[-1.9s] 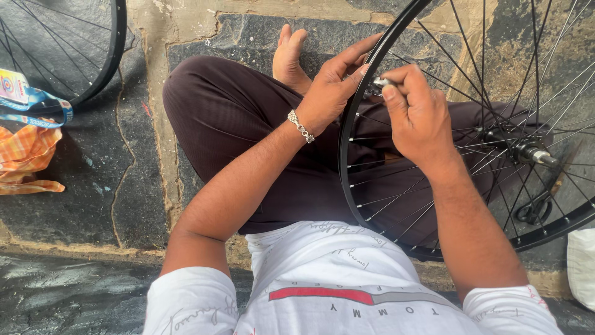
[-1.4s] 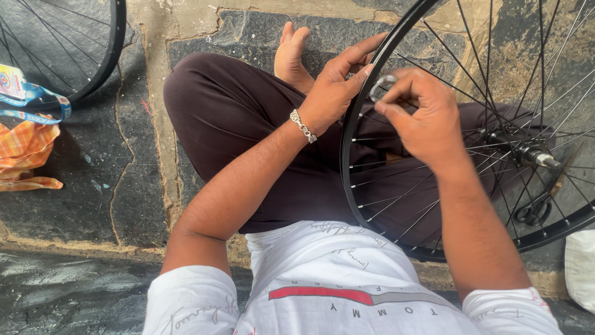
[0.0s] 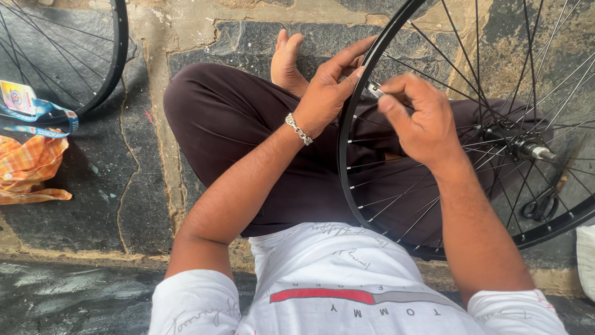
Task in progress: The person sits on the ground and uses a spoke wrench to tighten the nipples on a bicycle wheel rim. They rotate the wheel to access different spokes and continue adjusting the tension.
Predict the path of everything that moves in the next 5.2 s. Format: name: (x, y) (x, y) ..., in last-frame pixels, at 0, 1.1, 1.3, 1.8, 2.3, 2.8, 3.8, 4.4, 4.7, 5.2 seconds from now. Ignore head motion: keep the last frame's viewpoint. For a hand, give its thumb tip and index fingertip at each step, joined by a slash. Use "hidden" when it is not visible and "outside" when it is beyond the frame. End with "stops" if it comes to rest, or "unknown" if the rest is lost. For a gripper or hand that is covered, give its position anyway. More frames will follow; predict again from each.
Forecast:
black spoked bicycle wheel: (511, 140) (516, 139) (516, 139) (512, 141) (515, 138) (518, 138) (523, 150) (512, 143) (502, 144) (501, 144)
round silver spoke wrench: (376, 90) (380, 91) (374, 90) (374, 91) (374, 92) (376, 92) (435, 56) (383, 79) (378, 75) (376, 78)
left hand: (369, 72)/(374, 37) (367, 71)/(375, 38) (366, 70)/(374, 38) (368, 74)/(374, 40) (365, 71)/(372, 38) (363, 74)/(369, 41) (365, 69)/(376, 47) (367, 62)/(378, 34) stops
right hand: (378, 99)/(384, 94) (374, 96)/(385, 88) (372, 98)/(381, 92) (376, 101)/(381, 100) (374, 96)/(378, 85) (372, 108)/(384, 97) (434, 62)/(442, 49) (388, 70)/(385, 68) (380, 74)/(382, 68) (373, 80)/(383, 75)

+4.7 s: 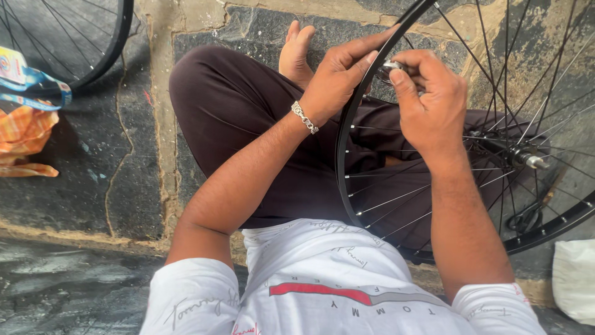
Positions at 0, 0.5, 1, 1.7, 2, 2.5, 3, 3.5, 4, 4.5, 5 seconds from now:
right hand: (395, 69)/(397, 64) (389, 75)/(397, 71) (377, 82)/(395, 78) (382, 92)/(390, 83) (385, 82)/(389, 70) (380, 89)/(403, 80) (389, 97)/(395, 88) (379, 88)/(394, 78) (382, 91)/(399, 61) (379, 90)/(394, 84) (388, 81)/(393, 69)

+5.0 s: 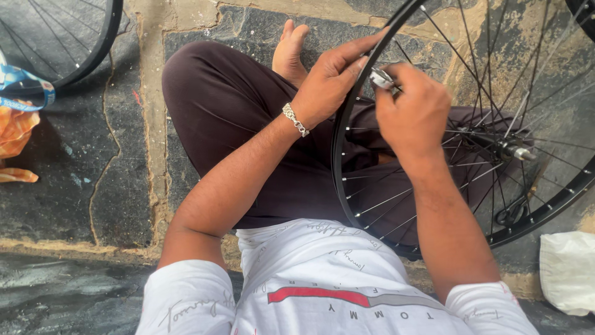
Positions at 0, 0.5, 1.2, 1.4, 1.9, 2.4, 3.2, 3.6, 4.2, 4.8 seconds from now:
left hand: (369, 63)/(384, 34) (361, 85)/(364, 54) (363, 98)/(362, 71) (362, 99)/(363, 68) (362, 99)/(367, 67) (367, 100)/(367, 68) (364, 103)/(367, 69) (369, 100)/(370, 68) (365, 100)/(365, 66) (360, 108)/(367, 70)
right hand: (380, 80)/(385, 69) (390, 100)/(400, 84) (380, 97)/(391, 86) (379, 101)/(393, 77) (380, 85)/(397, 71) (376, 96)/(392, 76) (386, 87)/(386, 75) (380, 95)/(392, 79) (381, 90)/(396, 89) (375, 93)/(391, 94)

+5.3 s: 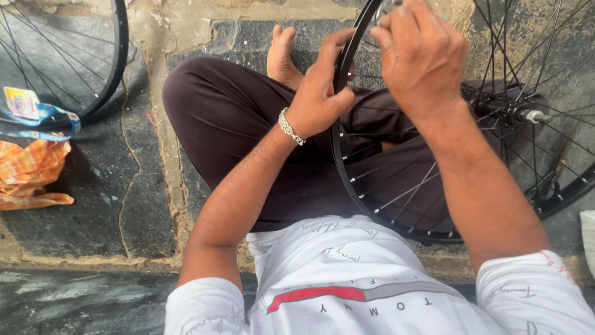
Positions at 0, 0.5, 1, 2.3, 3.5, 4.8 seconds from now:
black spoked bicycle wheel: (504, 110) (506, 121) (497, 109) (496, 97) (496, 99) (503, 103)
round silver spoke wrench: (387, 11) (369, 44) (364, 41) (377, 49) stops
left hand: (347, 92)/(349, 33) (346, 94)/(348, 41) (343, 94)/(347, 40) (346, 93)/(356, 37) (349, 94)/(355, 41) (350, 95)/(358, 43)
right hand: (372, 32)/(390, 30) (372, 45)/(385, 50) (376, 46)/(378, 50) (370, 50)/(384, 21) (365, 49)/(380, 31) (378, 55)/(387, 49)

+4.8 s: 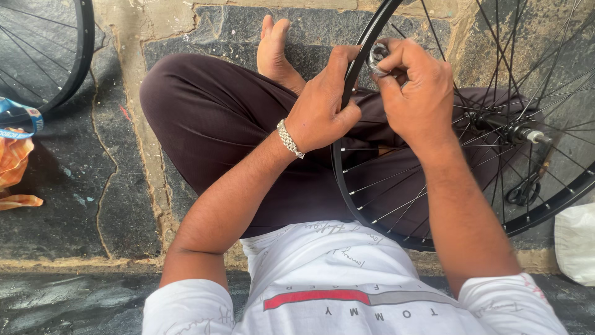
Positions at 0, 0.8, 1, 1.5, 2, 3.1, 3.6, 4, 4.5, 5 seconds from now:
black spoked bicycle wheel: (504, 128) (512, 127) (517, 125) (517, 127) (513, 125) (507, 132) (491, 127) (488, 127) (482, 123) (484, 121)
round silver spoke wrench: (378, 59) (379, 62) (380, 63) (383, 57) (380, 53) (395, 71) (353, 61) stops
left hand: (346, 106)/(356, 52) (349, 107)/(357, 48) (349, 109)/(360, 47) (350, 103)/(360, 48) (348, 104)/(356, 50) (339, 70)/(354, 55) (334, 43)/(348, 24) (333, 42)/(349, 21) stops
right hand: (378, 67)/(388, 61) (372, 63)/(378, 61) (374, 66)/(384, 56) (371, 72)/(389, 33) (372, 70)/(389, 68) (405, 72)/(409, 69) (357, 37)/(358, 43) (360, 37)/(359, 47) (355, 50)/(365, 53) (348, 80)/(352, 69)

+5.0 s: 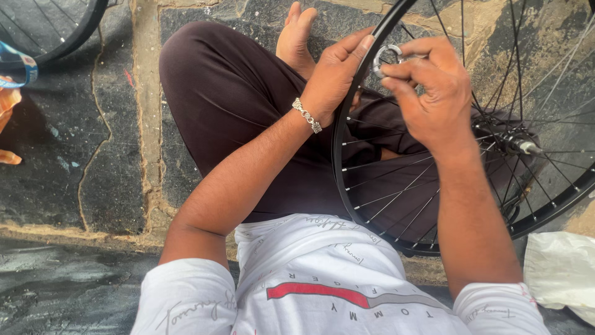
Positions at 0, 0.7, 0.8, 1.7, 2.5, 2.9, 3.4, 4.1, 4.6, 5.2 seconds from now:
round silver spoke wrench: (388, 61) (388, 63) (386, 66) (386, 66) (389, 72) stops
left hand: (368, 41)/(382, 28) (369, 41)/(378, 29) (369, 42)/(377, 29) (369, 43)/(381, 30) (372, 47)/(385, 36) (373, 51)/(383, 37) stops
right hand: (383, 81)/(390, 70) (387, 83)/(396, 75) (388, 65)/(408, 66) (382, 64)/(402, 67) (382, 81)/(399, 70) (376, 90)/(397, 84) (390, 68)/(401, 74) (385, 78)/(410, 70) (383, 89)/(404, 70) (378, 83)/(400, 77)

